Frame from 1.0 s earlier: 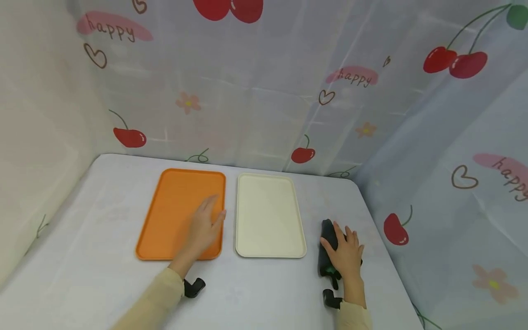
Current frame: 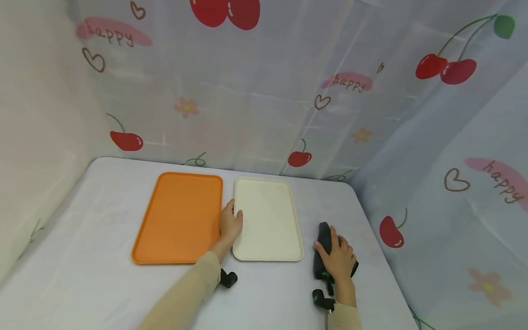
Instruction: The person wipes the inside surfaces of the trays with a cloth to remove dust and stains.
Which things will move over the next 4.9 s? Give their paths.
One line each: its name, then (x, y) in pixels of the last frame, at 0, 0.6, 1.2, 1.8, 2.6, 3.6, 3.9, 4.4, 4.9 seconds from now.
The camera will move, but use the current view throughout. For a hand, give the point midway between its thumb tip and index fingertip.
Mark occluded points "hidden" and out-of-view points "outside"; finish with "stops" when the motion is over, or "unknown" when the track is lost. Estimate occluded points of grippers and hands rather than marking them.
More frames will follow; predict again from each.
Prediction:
dark gray folded cloth: (330, 253) (330, 253) (328, 252) (328, 251) (329, 244) (302, 206) (299, 204) (292, 205) (288, 204)
left hand: (239, 205) (239, 206) (240, 207) (239, 205) (226, 204) stops
right hand: (326, 235) (326, 235) (331, 235) (332, 233) (337, 224) (308, 182) (305, 179) (300, 181) (296, 179)

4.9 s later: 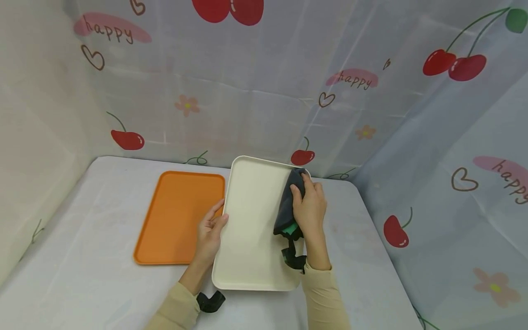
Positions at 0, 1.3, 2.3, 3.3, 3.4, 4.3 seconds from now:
dark gray folded cloth: (293, 204) (261, 203) (247, 207) (267, 206) (271, 207) (298, 214)
right hand: (300, 179) (262, 175) (245, 179) (268, 179) (273, 180) (304, 189)

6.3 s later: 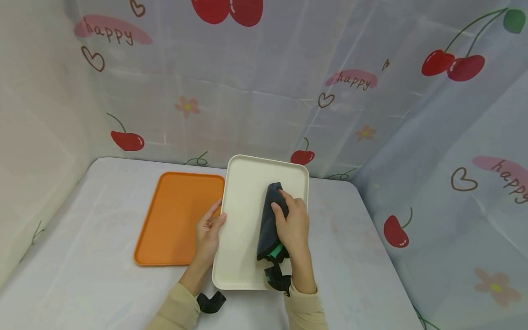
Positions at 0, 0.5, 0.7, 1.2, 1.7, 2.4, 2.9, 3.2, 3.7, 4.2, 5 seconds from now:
dark gray folded cloth: (274, 224) (261, 227) (257, 229) (243, 233) (242, 234) (251, 234) (268, 234) (275, 234) (288, 236) (291, 239) (285, 243)
right hand: (279, 197) (262, 198) (256, 200) (240, 203) (237, 205) (249, 206) (269, 206) (278, 207) (291, 209) (298, 213) (292, 214)

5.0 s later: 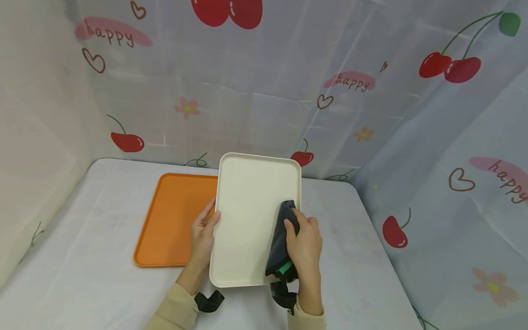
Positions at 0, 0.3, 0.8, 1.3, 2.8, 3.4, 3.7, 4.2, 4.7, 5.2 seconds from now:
dark gray folded cloth: (285, 243) (277, 245) (265, 249) (252, 254) (236, 267) (255, 267) (267, 266) (284, 266) (288, 268) (283, 269)
right hand: (292, 214) (283, 217) (269, 221) (252, 225) (231, 237) (253, 236) (268, 236) (289, 238) (295, 240) (290, 241)

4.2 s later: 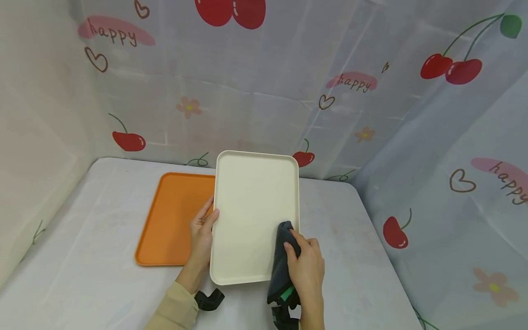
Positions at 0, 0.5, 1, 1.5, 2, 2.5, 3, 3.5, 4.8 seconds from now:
dark gray folded cloth: (285, 266) (289, 267) (284, 269) (269, 276) (252, 282) (233, 289) (230, 290) (229, 292) (269, 288)
right hand: (291, 238) (296, 239) (292, 241) (273, 245) (253, 250) (228, 261) (223, 263) (223, 266) (268, 258)

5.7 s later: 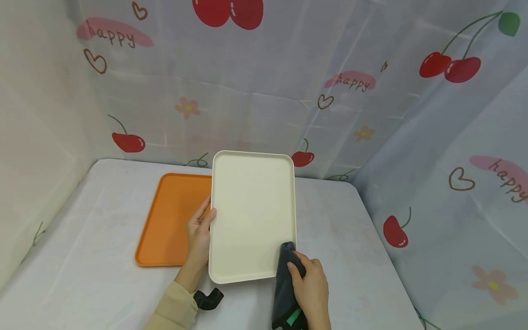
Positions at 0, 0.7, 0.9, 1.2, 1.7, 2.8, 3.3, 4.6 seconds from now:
dark gray folded cloth: (290, 287) (278, 288) (270, 289) (257, 289) (235, 292) (238, 295) (266, 293) (299, 284)
right hand: (293, 256) (279, 259) (271, 260) (255, 261) (229, 269) (233, 275) (261, 272) (306, 253)

